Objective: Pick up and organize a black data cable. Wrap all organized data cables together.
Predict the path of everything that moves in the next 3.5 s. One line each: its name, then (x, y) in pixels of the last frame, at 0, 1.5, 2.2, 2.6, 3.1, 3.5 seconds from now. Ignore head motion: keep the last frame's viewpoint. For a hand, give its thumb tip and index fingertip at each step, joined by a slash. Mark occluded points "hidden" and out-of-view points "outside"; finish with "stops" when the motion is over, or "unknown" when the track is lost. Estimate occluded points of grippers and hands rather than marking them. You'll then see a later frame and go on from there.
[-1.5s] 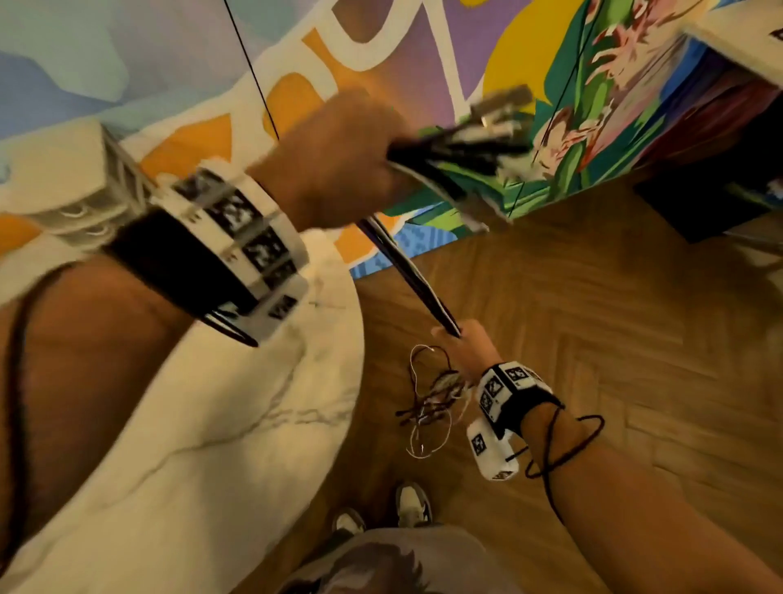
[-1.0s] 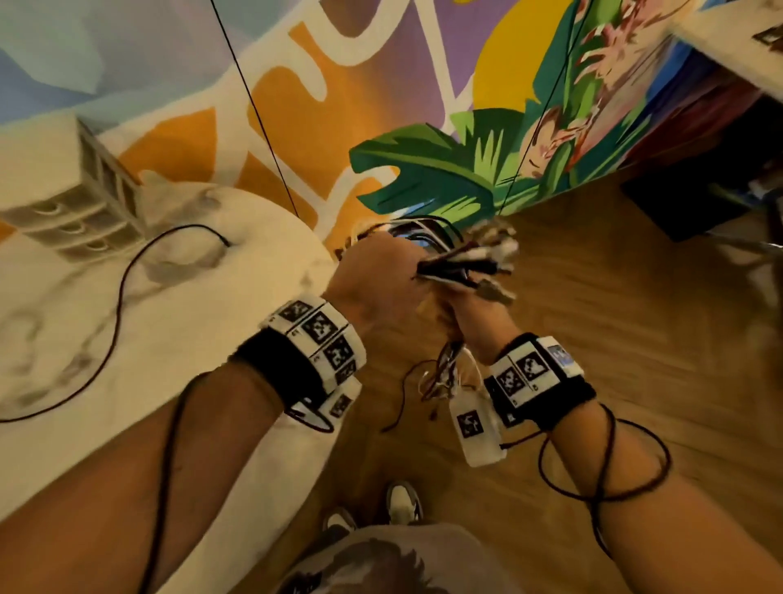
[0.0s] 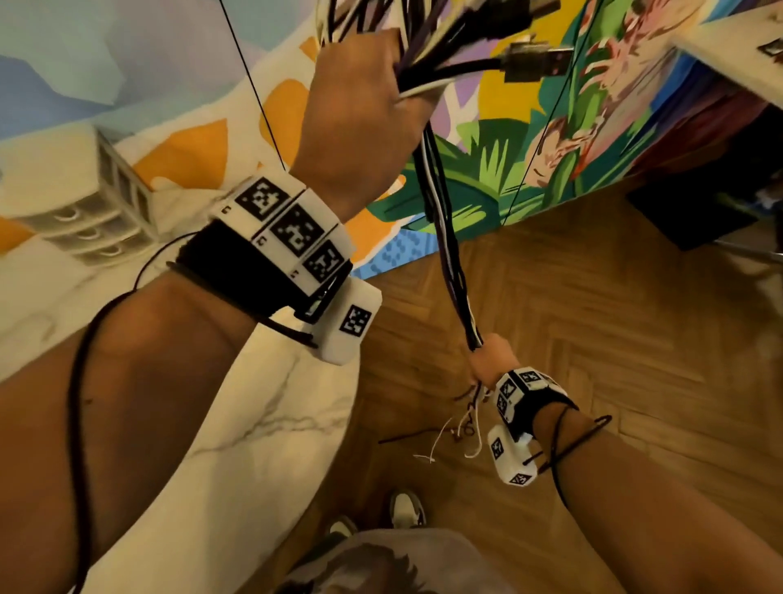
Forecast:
bundle of black and white data cables: (428, 153) (445, 183) (439, 240) (419, 273) (425, 276) (396, 245)
left hand: (443, 58)/(416, 100) (469, 117)/(461, 125) (460, 231)/(446, 248) (411, 143)/(393, 190) (454, 183)/(428, 216) (428, 243)/(426, 254)
right hand: (466, 344)/(468, 362) (500, 402)/(510, 401) (421, 272)/(431, 297) (479, 358)/(484, 370) (410, 309)/(429, 331) (437, 133)/(393, 154)

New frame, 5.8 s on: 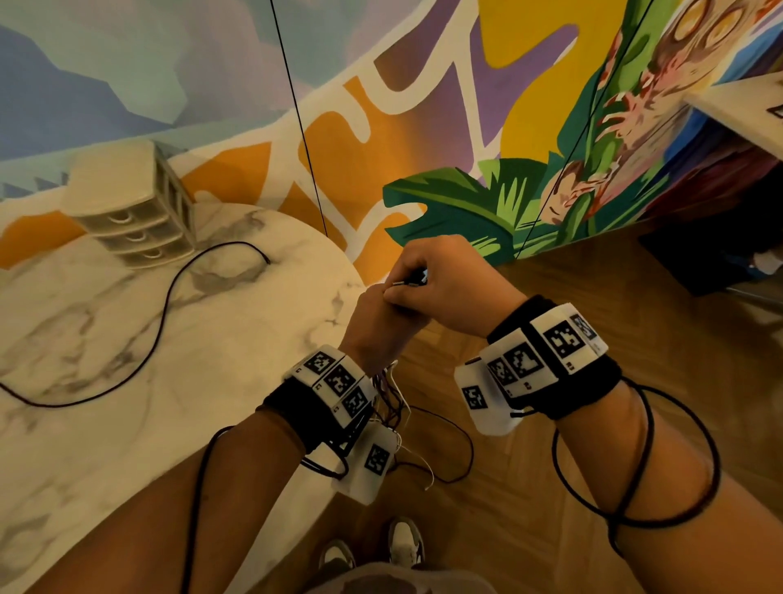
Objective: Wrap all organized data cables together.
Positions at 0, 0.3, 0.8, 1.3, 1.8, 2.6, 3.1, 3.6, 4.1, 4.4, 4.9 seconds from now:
bundle of black and white data cables: (394, 380) (411, 306) (409, 298) (411, 305) (399, 384) (413, 290) (415, 316) (407, 292) (348, 303) (369, 322) (354, 315)
left hand: (430, 308)/(422, 298) (434, 312)/(428, 312) (432, 309)/(434, 311) (436, 305)/(424, 285) (437, 323)/(430, 318) (454, 290)/(438, 275) (433, 229)/(407, 275) (364, 179)/(361, 223) (289, 169)/(270, 231) (333, 446)/(323, 438) (359, 343)/(356, 357)
right hand: (386, 287)/(386, 287) (395, 294)/(397, 295) (396, 242)/(393, 256) (388, 249)/(362, 266) (383, 248)/(371, 276) (411, 229)/(375, 261) (398, 313)/(405, 330) (393, 308)/(408, 312) (418, 310)/(427, 353) (406, 294)/(427, 329) (397, 287)/(409, 337)

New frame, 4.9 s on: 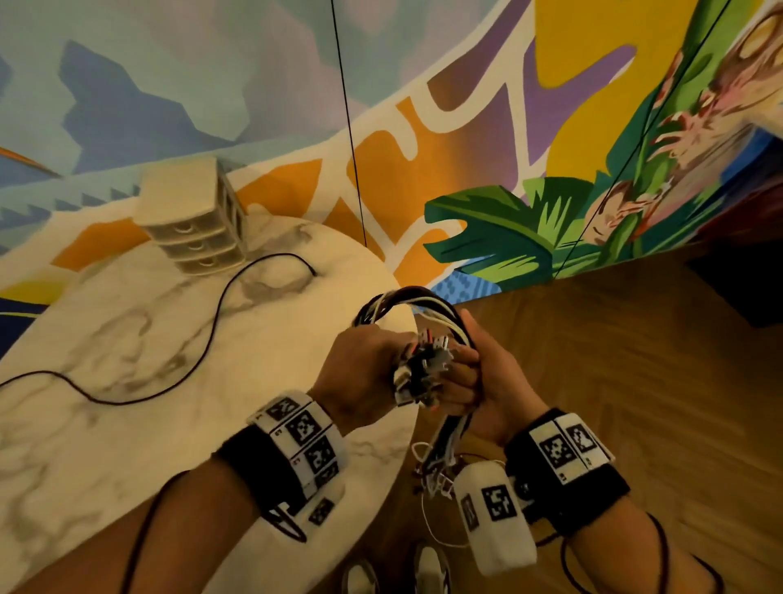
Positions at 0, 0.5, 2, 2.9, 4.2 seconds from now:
bundle of black and white data cables: (418, 337) (395, 322) (366, 327) (377, 327) (378, 329)
left hand: (422, 366)/(418, 380) (405, 301)/(410, 317) (370, 293)/(335, 332) (390, 298)/(379, 335) (364, 278)/(337, 341)
right hand: (462, 310)/(475, 363) (410, 350)/(405, 365) (414, 379)/(419, 389) (371, 399)/(384, 384) (429, 421)/(427, 427)

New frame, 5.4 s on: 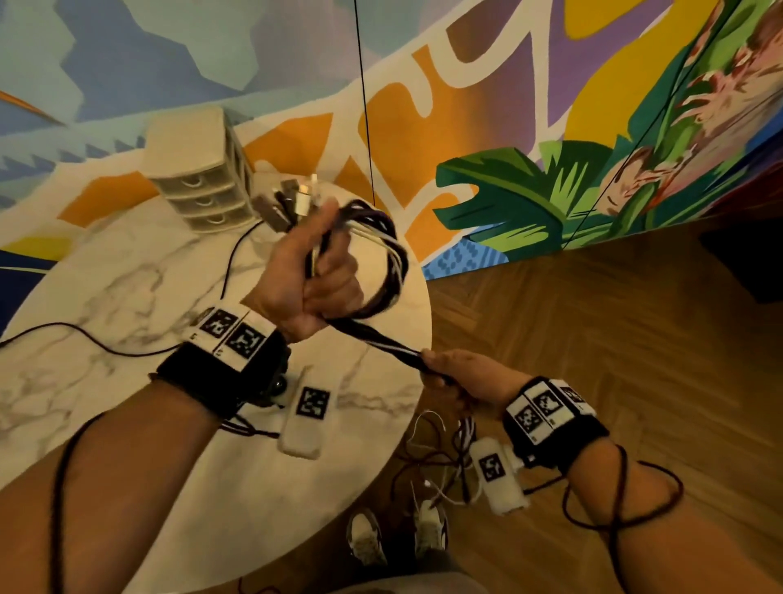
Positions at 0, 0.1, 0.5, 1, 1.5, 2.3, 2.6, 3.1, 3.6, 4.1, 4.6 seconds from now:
bundle of black and white data cables: (365, 276) (400, 309) (396, 332) (382, 324) (363, 264) (356, 262) (363, 272) (350, 265) (397, 307) (377, 269) (358, 278)
left hand: (344, 201)/(325, 270) (424, 311)/(370, 323) (391, 363)/(385, 354) (346, 387)/(355, 368) (375, 285)/(362, 287) (368, 239)/(383, 266) (392, 257)/(396, 278) (366, 241)/(381, 211) (402, 343)/(409, 345) (412, 282)/(405, 267) (381, 300)/(390, 301)
right hand: (416, 348)/(442, 379) (417, 358)/(445, 384) (408, 294)/(437, 326) (402, 280)/(432, 310) (397, 248)/(400, 284) (381, 281)/(386, 290) (355, 309)/(350, 311) (328, 363)/(347, 380) (419, 316)/(439, 324) (405, 262)/(391, 281) (380, 281)/(378, 319)

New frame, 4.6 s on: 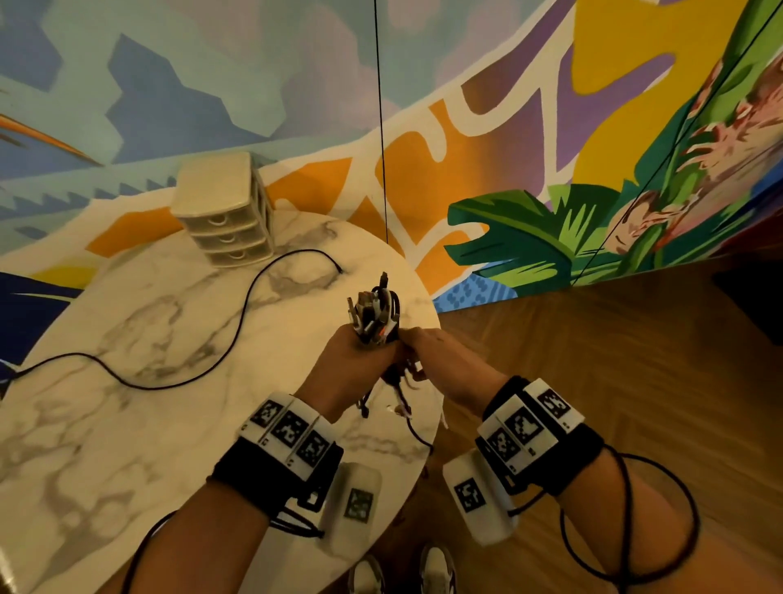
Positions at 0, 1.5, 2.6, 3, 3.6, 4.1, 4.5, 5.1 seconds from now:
bundle of black and white data cables: (379, 325) (376, 375) (346, 317) (348, 311) (359, 349) (354, 349) (320, 319) (320, 323)
left hand: (401, 347)/(411, 348) (373, 392)/(382, 379) (362, 325)/(366, 300) (363, 312)/(362, 314) (361, 362)/(354, 363) (362, 375)/(359, 358) (333, 316)/(344, 294) (320, 325)/(311, 315)
right hand: (401, 328)/(397, 365) (407, 387)/(403, 393) (364, 334)/(359, 374) (343, 364)/(341, 404) (402, 353)/(407, 362) (378, 313)/(395, 336) (334, 324)/(346, 359) (327, 401)/(348, 430)

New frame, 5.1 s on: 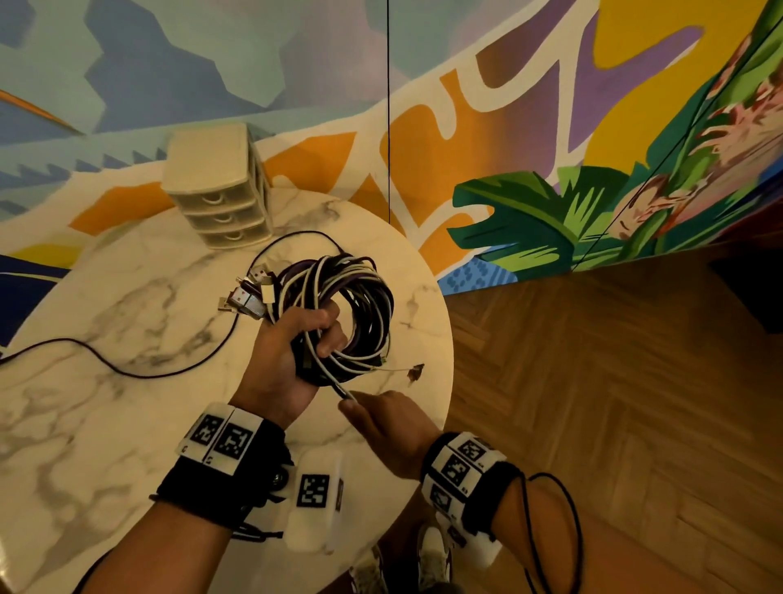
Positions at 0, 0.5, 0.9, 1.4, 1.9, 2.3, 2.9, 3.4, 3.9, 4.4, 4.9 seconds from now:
bundle of black and white data cables: (333, 316) (336, 338) (350, 348) (339, 336) (353, 340) (345, 331) (348, 327) (335, 328) (358, 341) (362, 344) (373, 341)
left hand: (336, 320)/(325, 308) (321, 340)/(345, 313) (353, 366)/(355, 356) (349, 343)/(351, 312) (363, 349)/(373, 318) (350, 338)/(355, 318) (345, 337)/(340, 321) (331, 335)/(321, 345) (367, 354)/(370, 321) (357, 351)/(355, 350) (363, 336)/(363, 322)
right hand: (339, 399)/(362, 429) (410, 381)/(423, 388) (412, 336)/(424, 346) (376, 330)/(360, 343) (372, 339)/(363, 347) (364, 326)/(361, 331) (415, 313)/(394, 320) (391, 326)/(390, 331) (387, 328)/(399, 340) (388, 310)/(380, 301) (397, 311)/(387, 315)

